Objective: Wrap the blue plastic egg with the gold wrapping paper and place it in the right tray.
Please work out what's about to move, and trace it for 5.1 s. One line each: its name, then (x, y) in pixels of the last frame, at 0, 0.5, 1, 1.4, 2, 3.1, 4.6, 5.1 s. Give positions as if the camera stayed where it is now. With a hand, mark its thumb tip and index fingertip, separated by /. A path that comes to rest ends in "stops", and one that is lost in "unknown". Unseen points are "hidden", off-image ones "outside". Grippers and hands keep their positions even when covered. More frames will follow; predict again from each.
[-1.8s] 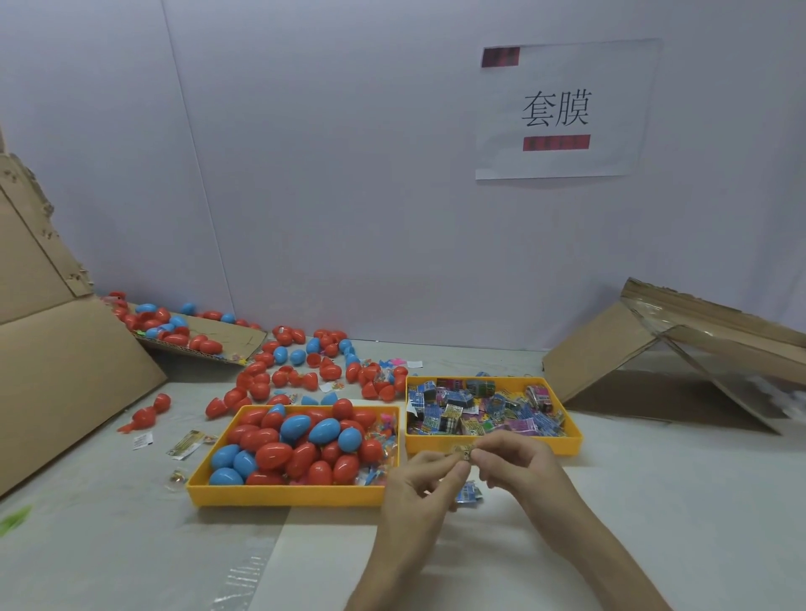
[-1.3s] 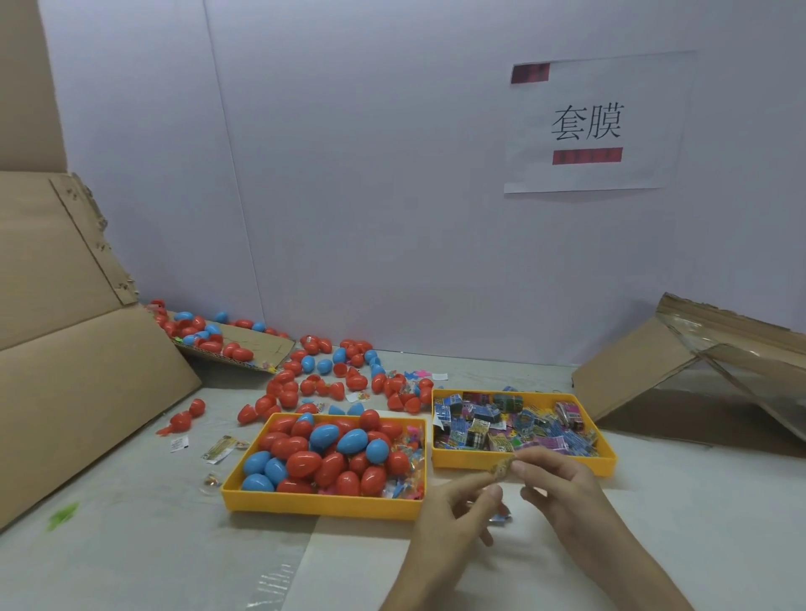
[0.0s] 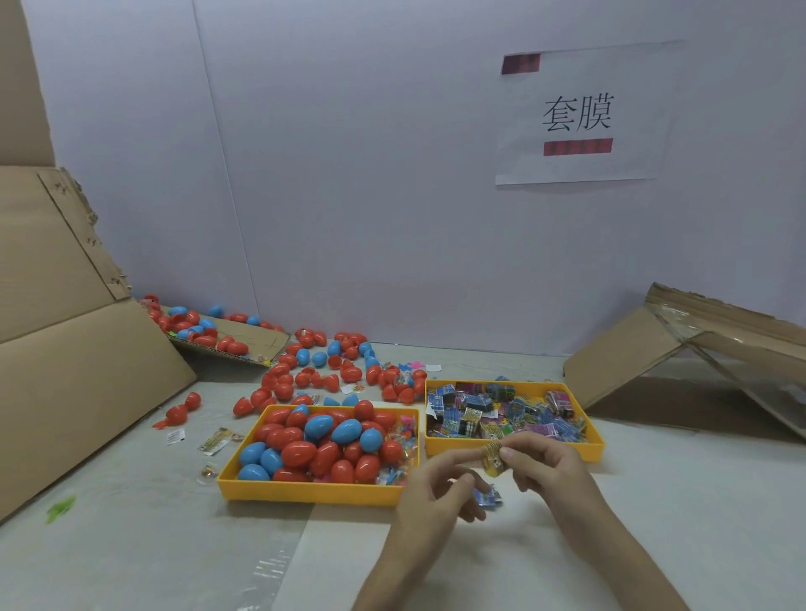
gold wrapper sleeve: (494, 459) (499, 453) (489, 455) (497, 447) (481, 455) (479, 464) (473, 467) (473, 471)
blue plastic egg: (370, 440) (372, 439) (449, 430) (466, 455) (467, 460) (466, 465) (458, 463) (458, 467)
left hand: (468, 473)/(490, 451) (387, 427)/(373, 409) (446, 442)/(449, 407) (461, 472)/(464, 438) (471, 469)/(468, 436) (466, 477)/(469, 446) stops
right hand: (498, 453)/(494, 450) (504, 450)/(501, 449) (497, 453)/(491, 446) (503, 447)/(494, 441) (485, 460)/(484, 451) (483, 460)/(480, 456) (475, 465)/(475, 459) (473, 467)/(473, 464)

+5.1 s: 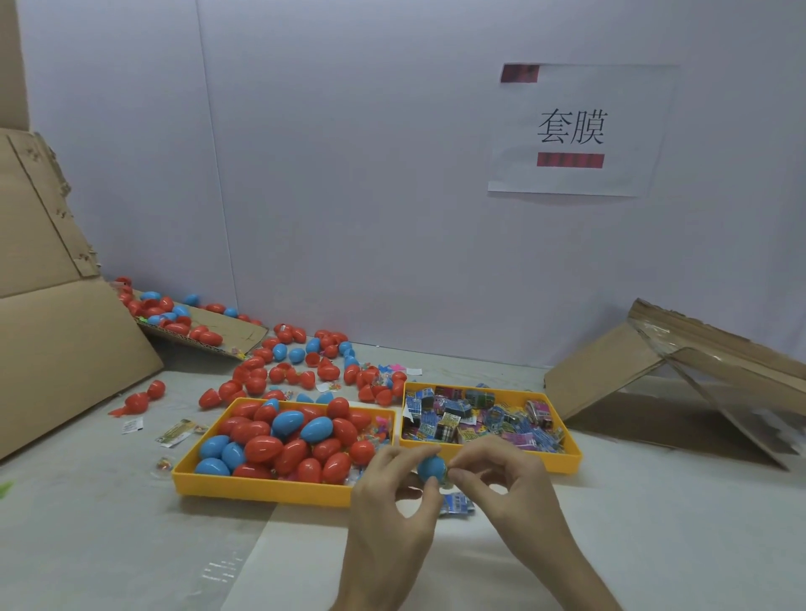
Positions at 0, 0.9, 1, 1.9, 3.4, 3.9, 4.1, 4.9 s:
gold wrapper sleeve: (447, 475) (452, 469) (454, 469) (453, 474) (457, 474) (456, 473) (453, 476) (434, 439)
left hand: (434, 478)/(448, 444) (441, 480)/(454, 448) (442, 482)/(454, 450) (442, 493)/(449, 459) (445, 497)/(449, 463) (449, 493)/(455, 460) (448, 491)/(454, 460) (423, 460)/(422, 444)
right hand: (447, 472)/(447, 467) (458, 471)/(461, 457) (459, 470)/(461, 456) (455, 475)/(459, 460) (460, 470)/(462, 460) (460, 472)/(461, 461) (458, 475)/(460, 464) (448, 467)/(456, 451)

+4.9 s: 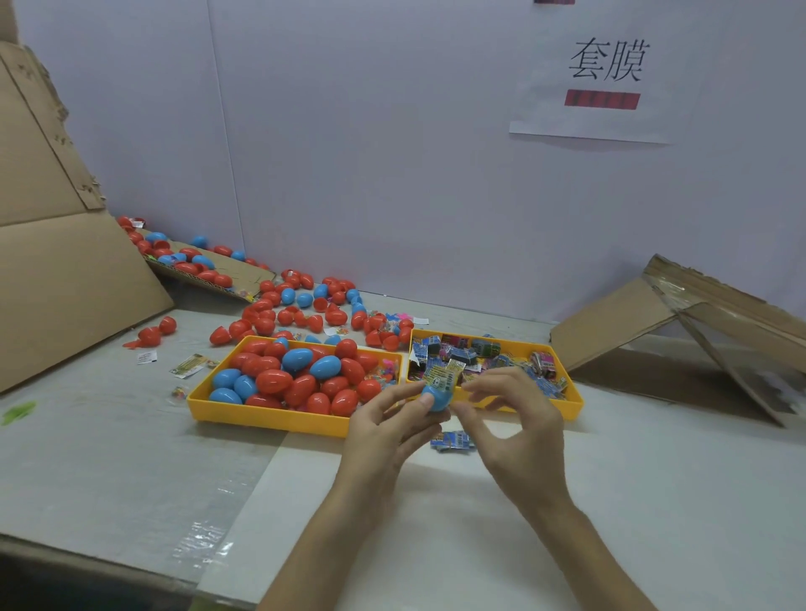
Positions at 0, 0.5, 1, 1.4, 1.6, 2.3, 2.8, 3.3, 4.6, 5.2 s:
gold wrapper sleeve: (442, 377) (439, 379) (440, 378) (439, 380) (439, 379) (435, 381) (435, 382) (432, 386) (435, 394) (433, 396)
left hand: (430, 395)/(430, 382) (432, 398)/(432, 387) (434, 396)/(440, 387) (437, 396)/(441, 390) (434, 392)/(444, 389) (431, 388)/(457, 390) (436, 393)/(459, 402) (437, 395)/(457, 400) (434, 397)/(446, 371) (432, 400)/(438, 375)
right hand: (455, 403)/(463, 388) (449, 411)/(454, 393) (447, 410)/(453, 379) (451, 408)/(453, 386) (452, 408)/(453, 385) (449, 413)/(454, 386) (444, 414)/(450, 372) stops

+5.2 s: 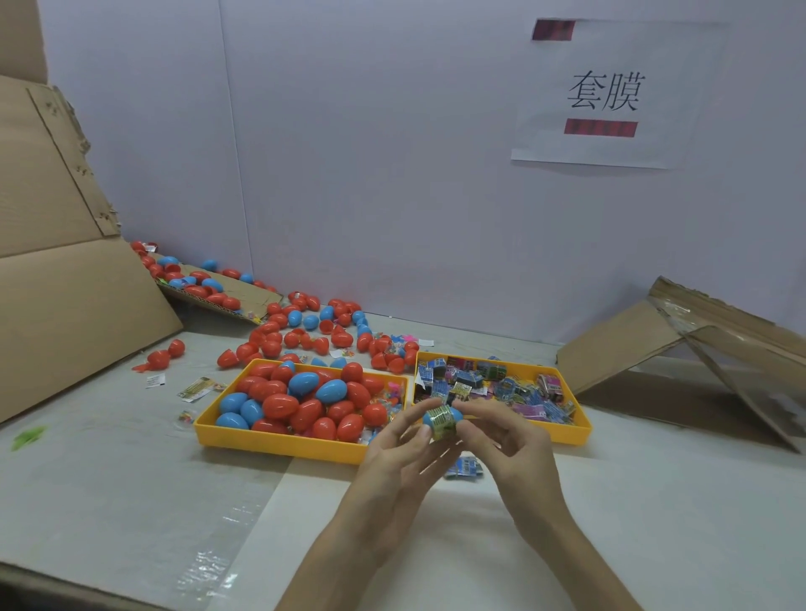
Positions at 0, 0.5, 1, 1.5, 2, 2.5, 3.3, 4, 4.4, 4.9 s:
gold wrapper sleeve: (440, 422) (449, 434) (447, 426) (440, 417) (443, 421) (449, 424) (455, 432) (459, 432) (442, 420) (449, 425)
blue plastic egg: (442, 421) (449, 434) (451, 422) (440, 417) (440, 421) (447, 424) (454, 432) (455, 435) (448, 421) (450, 425)
left hand: (439, 426)/(445, 400) (449, 430)/(450, 400) (442, 421)/(443, 396) (437, 425)/(428, 397) (447, 433)/(437, 400) (453, 431)/(444, 409) (460, 435)/(446, 417) (461, 446)/(455, 413) (429, 407)/(444, 404) (435, 415)/(452, 401)
right hand: (460, 427)/(453, 403) (458, 427)/(455, 417) (452, 428)/(452, 409) (457, 425)/(455, 414) (456, 429)/(457, 424) (462, 433)/(462, 435) (471, 435)/(469, 437) (474, 417)/(470, 427) (453, 434)/(460, 409) (462, 427)/(461, 415)

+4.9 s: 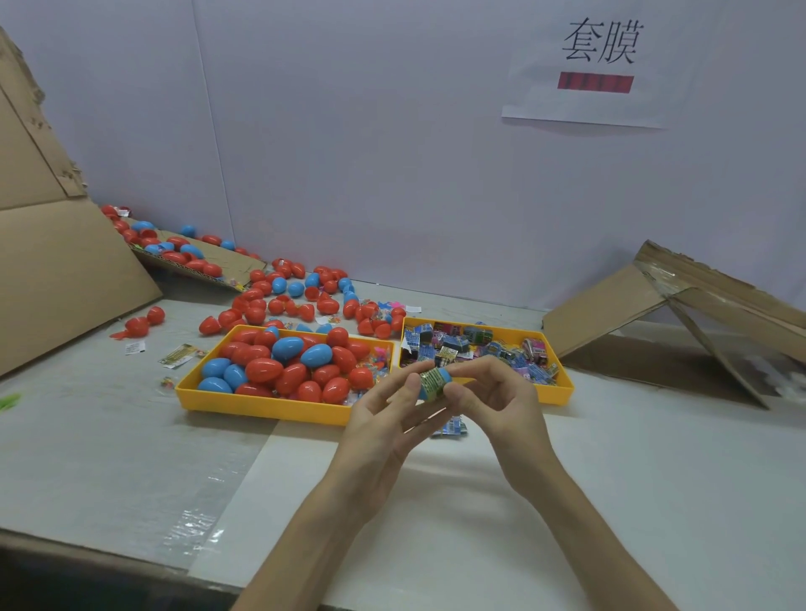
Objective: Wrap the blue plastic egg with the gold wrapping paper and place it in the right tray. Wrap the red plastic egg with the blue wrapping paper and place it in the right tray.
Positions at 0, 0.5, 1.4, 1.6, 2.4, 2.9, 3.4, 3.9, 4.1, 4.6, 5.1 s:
gold wrapper sleeve: (432, 383) (433, 387) (424, 391) (422, 393) (427, 394) (666, 228) outside stops
blue plastic egg: (433, 383) (434, 387) (429, 391) (428, 393) (423, 392) (655, 233) outside stops
red plastic egg: (338, 338) (338, 338) (338, 338) (338, 338) (338, 338) (338, 338) (339, 345) (340, 352) (339, 346) (379, 380) (423, 417)
left hand: (419, 375)/(437, 361) (421, 377)/(438, 360) (414, 375)/(426, 380) (413, 375)/(428, 377) (409, 367)/(427, 383) (397, 367)/(430, 389) (387, 342)/(407, 328) (350, 353)/(348, 341) (354, 345)/(349, 335) (446, 401)/(451, 399) (452, 423)/(445, 403)
right hand: (446, 387)/(446, 375) (449, 387)/(449, 381) (432, 402)/(437, 362) (432, 404)/(429, 375) (431, 397)/(432, 374) (618, 243)/(598, 242) (491, 376)/(479, 379) (450, 425)/(444, 427) (449, 418)/(448, 424) (451, 424)/(447, 426) (458, 425)/(451, 424)

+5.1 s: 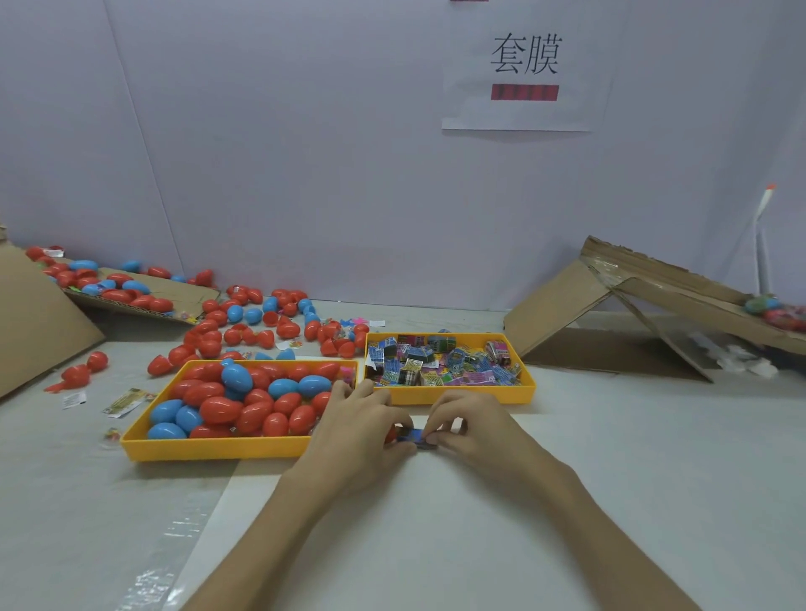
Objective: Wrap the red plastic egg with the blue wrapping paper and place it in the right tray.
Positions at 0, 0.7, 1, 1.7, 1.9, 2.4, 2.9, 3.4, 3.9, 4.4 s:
red plastic egg: (392, 435) (388, 424) (383, 418) (379, 415) (378, 415) (379, 420) (378, 423) (377, 428) (378, 404) (395, 376)
blue wrapper sleeve: (413, 436) (442, 413) (429, 418) (426, 414) (425, 416) (419, 428) (418, 437) (416, 418) (431, 388) (430, 375)
left hand: (421, 437)/(414, 417) (436, 421)/(423, 392) (430, 414)/(427, 413) (415, 407)/(410, 422) (415, 406)/(410, 424) (415, 414)/(407, 433) (410, 423)/(405, 439) (415, 417)/(393, 445) (386, 383)/(405, 374) (400, 378)/(398, 361)
right hand: (428, 438)/(421, 438) (456, 404)/(451, 407) (433, 411)/(427, 412) (436, 393)/(422, 401) (430, 396)/(422, 403) (432, 418)/(422, 415) (432, 446)/(419, 430) (425, 414)/(418, 412) (441, 391)/(432, 381) (448, 385)/(432, 369)

